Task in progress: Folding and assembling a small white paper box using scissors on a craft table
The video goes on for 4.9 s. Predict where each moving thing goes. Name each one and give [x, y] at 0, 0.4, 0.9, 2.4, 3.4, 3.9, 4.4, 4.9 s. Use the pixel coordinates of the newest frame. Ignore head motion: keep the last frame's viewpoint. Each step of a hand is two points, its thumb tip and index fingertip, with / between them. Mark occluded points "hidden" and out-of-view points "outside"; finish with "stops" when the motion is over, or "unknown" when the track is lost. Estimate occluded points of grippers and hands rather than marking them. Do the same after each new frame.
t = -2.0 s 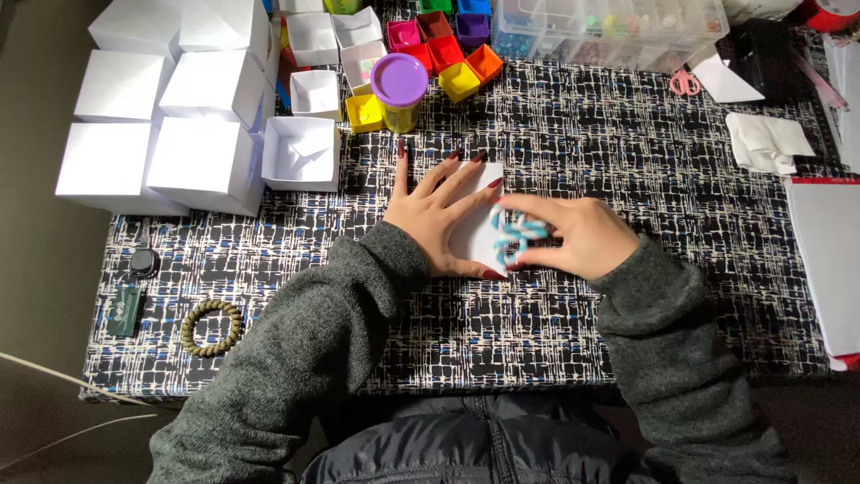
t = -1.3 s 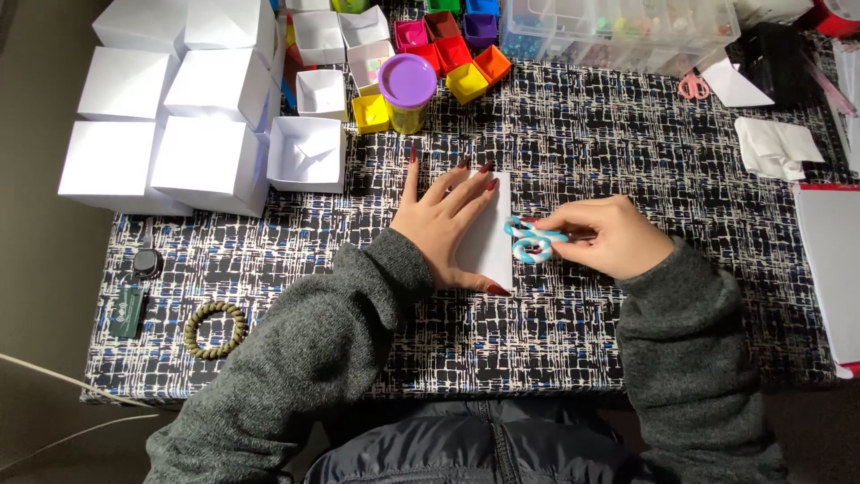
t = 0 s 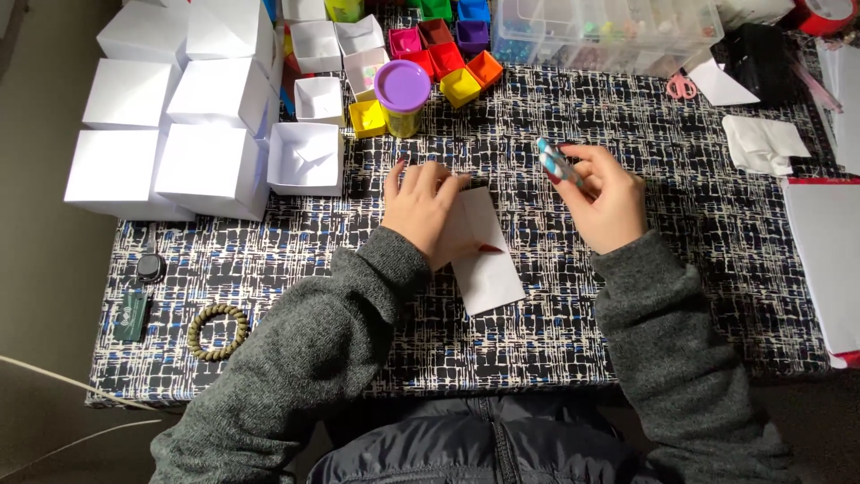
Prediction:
folded white paper: [482, 253] [479, 243] [501, 225] [493, 234] stops
blue and white handled scissors: [568, 173] [571, 176] [580, 170] [558, 193] [560, 194] [559, 192] [557, 207] [554, 219]
left hand: [461, 205]/[459, 180] [442, 188]/[443, 168] [474, 218]/[454, 193] [505, 288]/[497, 200] stops
right hand: [559, 180]/[561, 152] [561, 182]/[565, 152] [577, 179]/[571, 160] [545, 204]/[549, 143] [542, 207]/[547, 149] [543, 206]/[549, 148] [545, 224]/[539, 171] [541, 238]/[528, 183]

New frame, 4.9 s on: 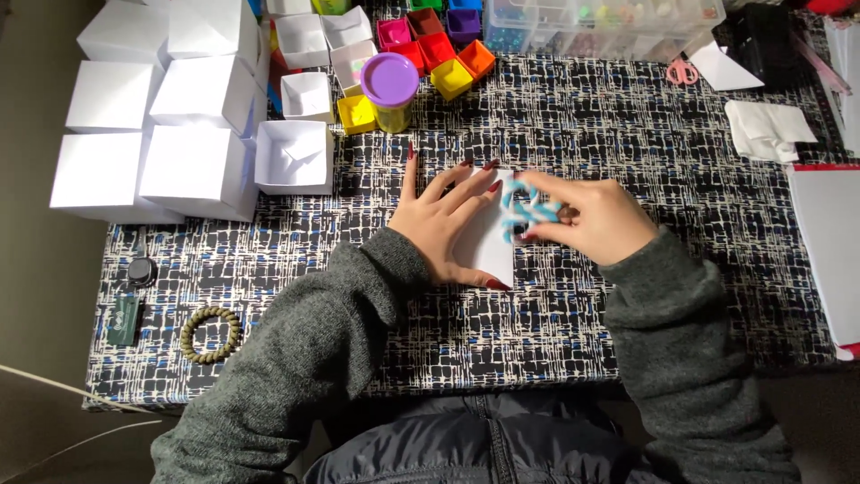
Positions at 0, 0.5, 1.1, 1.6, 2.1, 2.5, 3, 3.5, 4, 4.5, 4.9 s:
folded white paper: [486, 231] [486, 230] [483, 234] [484, 235] [483, 235] [481, 235] [488, 235] [486, 226] [465, 200] [461, 175] [466, 181]
blue and white handled scissors: [548, 214] [548, 222] [546, 207] [530, 202] [537, 184] [571, 170] stops
left hand: [500, 284]/[489, 200] [499, 285]/[490, 196] [495, 289]/[484, 195] [496, 291]/[486, 194] [496, 289]/[484, 191] [479, 241]/[449, 171] [480, 197]/[445, 173] [450, 166]/[455, 179] [408, 145]/[420, 155] [386, 145]/[405, 153] [388, 145]/[406, 152]
right hand: [535, 233]/[521, 176] [537, 252]/[514, 193] [550, 235]/[532, 204] [539, 217]/[527, 196] [546, 193]/[534, 167] [574, 179]/[572, 150] [528, 204]/[521, 210] [509, 227]/[530, 244] [522, 218]/[534, 240] [523, 226]/[527, 143] [538, 219]/[531, 160]

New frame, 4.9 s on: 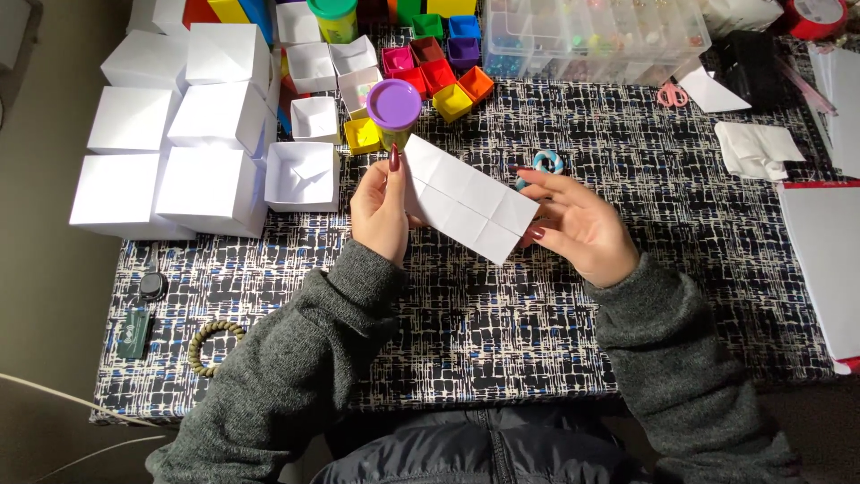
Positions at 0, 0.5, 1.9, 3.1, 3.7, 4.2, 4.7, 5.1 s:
folded white paper: [466, 199] [471, 203] [471, 250] [501, 185] [508, 201] [515, 220] [514, 238] [489, 219]
left hand: [391, 165]/[409, 171] [398, 165]/[417, 170] [469, 198]/[441, 165] [490, 231]/[480, 196] [500, 253]/[485, 203] [497, 273]/[490, 225] [483, 279]/[485, 241] [436, 184]/[410, 145]
right hand: [535, 235]/[528, 179] [538, 234]/[522, 190] [498, 274]/[507, 283] [509, 240]/[516, 255] [530, 220]/[534, 238] [573, 184]/[575, 202] [590, 186]/[579, 202] [525, 255]/[531, 267]

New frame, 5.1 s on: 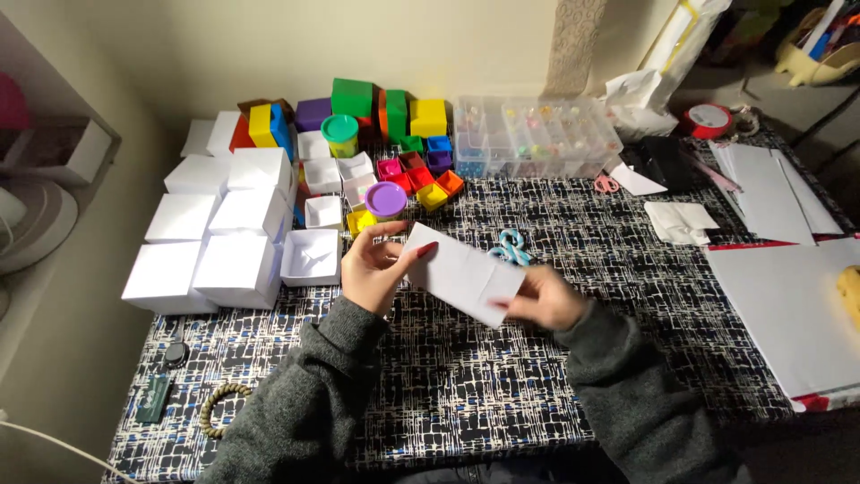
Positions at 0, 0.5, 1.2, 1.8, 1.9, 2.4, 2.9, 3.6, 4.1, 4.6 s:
folded white paper: [462, 276] [449, 300] [461, 269] [471, 295] [472, 298] [470, 306] [469, 310] [467, 290] [457, 265] [459, 262]
left hand: [421, 251]/[399, 223] [433, 255]/[411, 226] [479, 305]/[458, 263] [479, 329]/[466, 296] [480, 332]/[469, 301] [479, 325]/[465, 303] [475, 331]/[462, 305] [463, 305]/[451, 280] [438, 266]/[420, 235] [416, 250]/[406, 238]
right hand: [491, 301]/[497, 311] [476, 334]/[495, 336] [480, 289]/[496, 304] [493, 269]/[501, 285] [493, 266]/[502, 282] [495, 266]/[504, 283] [503, 260]/[504, 275] [516, 259]/[516, 273] stops

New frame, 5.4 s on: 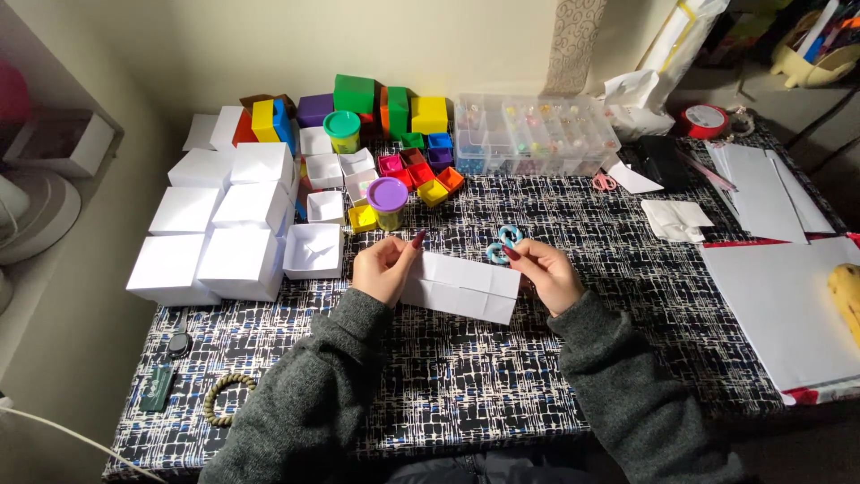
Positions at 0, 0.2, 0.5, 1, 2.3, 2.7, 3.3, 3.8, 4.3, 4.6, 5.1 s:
folded white paper: [458, 286] [454, 285] [452, 280] [457, 261] [471, 234] [472, 251] [474, 265] [466, 259] [473, 260] stops
left hand: [418, 245]/[415, 255] [414, 241]/[412, 253] [406, 239]/[406, 248] [410, 240]/[411, 244] [422, 244]/[428, 262] [428, 248]/[435, 259] [406, 245]/[439, 254] [410, 248]/[422, 256] [455, 292]/[460, 244] [461, 307]/[456, 239] [448, 288]/[438, 237]
right hand: [509, 253]/[512, 269] [505, 259]/[506, 273] [496, 266]/[507, 284] [500, 273]/[501, 288] [519, 253]/[519, 268] [522, 249]/[531, 268] [521, 246]/[528, 267] [525, 245]/[521, 244] [505, 264]/[506, 220] [496, 273]/[501, 222] [503, 275]/[505, 221]

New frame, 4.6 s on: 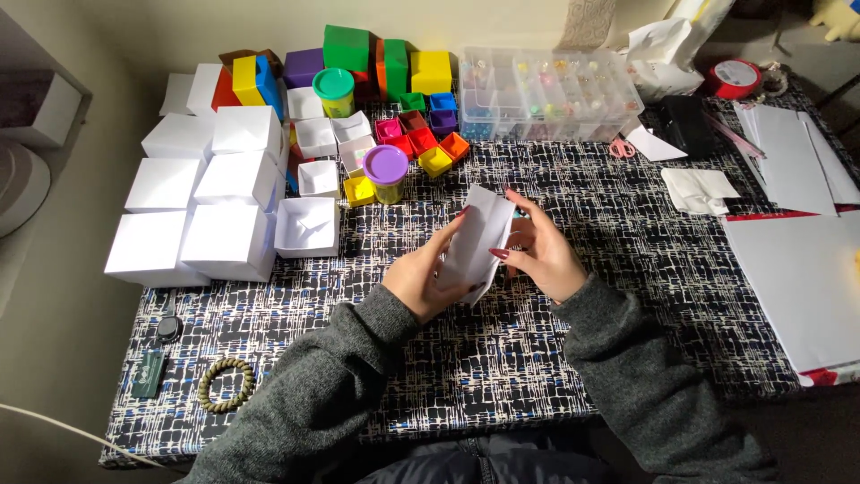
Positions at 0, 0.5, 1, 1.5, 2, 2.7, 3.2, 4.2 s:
left hand: [466, 289]/[461, 216] [452, 268]/[441, 213] [429, 246]/[434, 217] [433, 231]/[435, 210] [448, 250]/[445, 221] [446, 247]/[442, 223] [438, 245]/[438, 221] [453, 252]/[452, 223]
right hand: [504, 252]/[510, 195] [512, 253]/[515, 194] [520, 255]/[517, 196] [538, 244]/[521, 189] [511, 253]/[519, 194] [508, 245]/[521, 191] [515, 251]/[524, 191] [510, 253]/[527, 184]

